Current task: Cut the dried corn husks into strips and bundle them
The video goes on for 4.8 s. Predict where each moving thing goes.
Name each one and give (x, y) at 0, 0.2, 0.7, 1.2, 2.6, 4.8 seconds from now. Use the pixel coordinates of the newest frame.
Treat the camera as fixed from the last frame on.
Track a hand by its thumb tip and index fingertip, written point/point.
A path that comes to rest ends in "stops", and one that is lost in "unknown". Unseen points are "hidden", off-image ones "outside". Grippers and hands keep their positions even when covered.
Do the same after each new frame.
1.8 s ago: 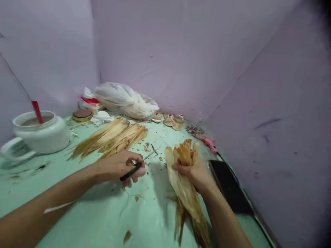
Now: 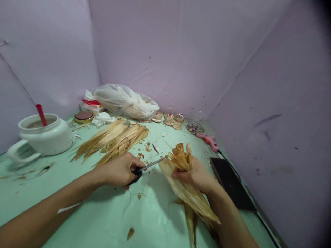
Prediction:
black-handled scissors: (143, 169) (142, 168) (143, 167) (145, 167) (146, 167) (119, 130)
bundle of corn husk strips: (191, 189) (192, 188) (191, 188) (193, 187) (189, 187) (183, 194)
left hand: (132, 180)/(140, 180) (134, 180)/(141, 180) (134, 177)/(139, 180) (144, 181)/(147, 179) (143, 179)/(152, 176) (116, 139)/(118, 133)
right hand: (174, 176)/(179, 172) (175, 173)/(180, 171) (174, 175)/(180, 172) (175, 168)/(172, 163) (170, 166)/(172, 166) (170, 189)/(171, 182)

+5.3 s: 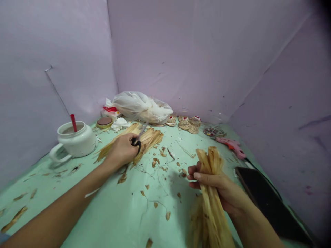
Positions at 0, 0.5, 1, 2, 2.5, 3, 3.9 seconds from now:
black-handled scissors: (138, 138) (143, 144) (139, 91) (145, 185) (145, 157) (158, 194) (147, 195)
bundle of corn husk strips: (211, 196) (205, 196) (205, 195) (201, 202) (214, 208) (205, 212) (210, 214)
wide dried corn husk: hidden hidden (153, 120) (165, 170) (179, 176) (172, 187) (173, 187)
left hand: (137, 145)/(138, 139) (139, 151)/(142, 146) (147, 101)/(145, 90) (128, 183)/(140, 190) (139, 163)/(149, 152) (149, 224)/(169, 191) (133, 207)/(153, 192)
right hand: (195, 175)/(194, 170) (191, 178)/(189, 174) (190, 179)/(188, 175) (186, 168)/(189, 167) (208, 187)/(210, 184) (205, 218)/(196, 205) (207, 215)/(200, 207)

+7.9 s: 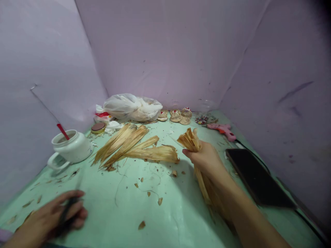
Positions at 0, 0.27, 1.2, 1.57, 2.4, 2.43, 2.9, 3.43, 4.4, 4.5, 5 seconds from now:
black-handled scissors: hidden (99, 176) (158, 150) (149, 145) (144, 152) (144, 152) (140, 150) (140, 158) (140, 146) (140, 146) (146, 149)
bundle of corn husk strips: (202, 175) (201, 177) (179, 174) (183, 173) (189, 170) (189, 170) (189, 172) (185, 172) (173, 179) (172, 179) (170, 177)
wide dried corn husk: (155, 154) (155, 154) (165, 162) (174, 163) (178, 162) (178, 162) (180, 163) (178, 164) (162, 175) (160, 176) (163, 171)
right hand: (185, 150)/(187, 149) (184, 151)/(184, 149) (169, 148)/(169, 145) (174, 151)/(172, 146) (176, 153)/(171, 148) (176, 153)/(171, 148) (176, 154)/(171, 149) (173, 158)/(172, 151) (158, 174)/(156, 166) (157, 172)/(156, 164) (158, 166)/(157, 158)

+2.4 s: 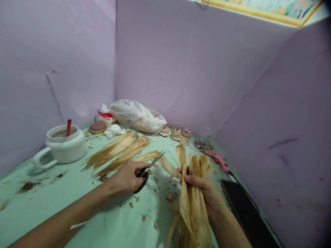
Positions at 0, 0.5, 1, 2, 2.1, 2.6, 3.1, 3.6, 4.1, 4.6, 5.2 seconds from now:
black-handled scissors: (148, 168) (145, 165) (146, 175) (148, 162) (148, 162) (152, 166) (152, 178) (153, 179) (150, 179) (150, 179) (140, 166)
bundle of corn husk strips: (197, 200) (197, 202) (194, 202) (182, 208) (181, 208) (176, 204) (188, 203) (185, 204) (187, 205) (186, 207) (188, 206)
wide dried corn husk: (184, 187) (186, 189) (185, 190) (166, 200) (164, 200) (166, 194) (179, 192) (176, 194) (179, 190) (176, 194) (180, 192)
left hand: (148, 181)/(152, 176) (146, 175)/(149, 166) (146, 186)/(155, 178) (157, 175)/(152, 162) (156, 175)/(152, 163) (157, 179)/(155, 170) (152, 187)/(149, 188) (149, 188)/(151, 191) (147, 191)/(151, 192) (145, 191)/(150, 192) (146, 175)/(149, 167)
right hand: (185, 178)/(178, 170) (185, 179)/(179, 172) (182, 183)/(180, 174) (167, 199)/(162, 188) (166, 197)/(161, 185) (164, 188)/(163, 178) (181, 173)/(182, 171) (177, 178)/(177, 178) (178, 176)/(178, 176) (174, 180)/(176, 181) (178, 177)/(181, 175)

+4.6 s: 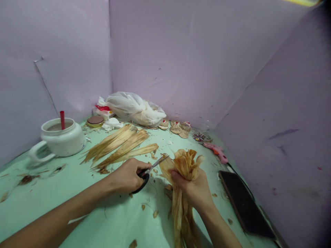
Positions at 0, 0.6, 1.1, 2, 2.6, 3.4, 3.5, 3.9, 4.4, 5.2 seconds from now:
black-handled scissors: (148, 171) (138, 159) (147, 170) (135, 147) (132, 151) (156, 178) (159, 184) (157, 183) (151, 174) (152, 175)
bundle of corn husk strips: (184, 196) (187, 195) (181, 197) (195, 194) (195, 197) (182, 195) (182, 195) (187, 195) (196, 194) (195, 193)
narrow dried corn husk: (140, 152) (140, 152) (140, 152) (140, 152) (143, 149) (169, 185) (171, 189) (182, 182) (193, 175) (188, 169)
left hand: (144, 182)/(149, 183) (144, 167)/(148, 159) (149, 182)/(157, 181) (132, 154)/(136, 147) (127, 156)/(134, 151) (165, 197)/(160, 180) (168, 204)/(164, 187) (164, 195)/(161, 184) (159, 180)/(158, 177) (156, 183)/(157, 180)
right hand: (173, 171)/(174, 172) (177, 168)/(180, 166) (169, 175)/(171, 173) (185, 168)/(188, 158) (184, 169)/(178, 160) (172, 167)/(171, 166) (172, 167)/(171, 166) (177, 166)/(177, 165) (184, 166)/(185, 162) (182, 167)/(185, 160)

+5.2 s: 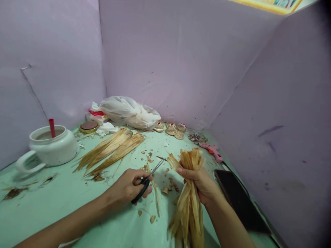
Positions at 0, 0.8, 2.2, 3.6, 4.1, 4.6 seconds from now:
black-handled scissors: (147, 179) (147, 180) (129, 149) (152, 182) (135, 174) (138, 177)
bundle of corn husk strips: (190, 195) (185, 199) (190, 197) (175, 200) (195, 196) (191, 197)
narrow dried corn husk: (180, 171) (172, 177) (179, 168) hidden hidden hidden
pale pointed corn husk: hidden hidden hidden (161, 190) (184, 189) (180, 192)
left hand: (151, 187)/(152, 184) (145, 194)/(153, 188) (129, 160)/(131, 154) (159, 195)/(158, 182) (140, 179)/(145, 175) (138, 188)/(147, 181)
right hand: (177, 169)/(180, 162) (168, 178)/(174, 174) (178, 169)/(179, 164) (168, 174)/(165, 169) (177, 176)/(179, 169) (174, 182)/(176, 174)

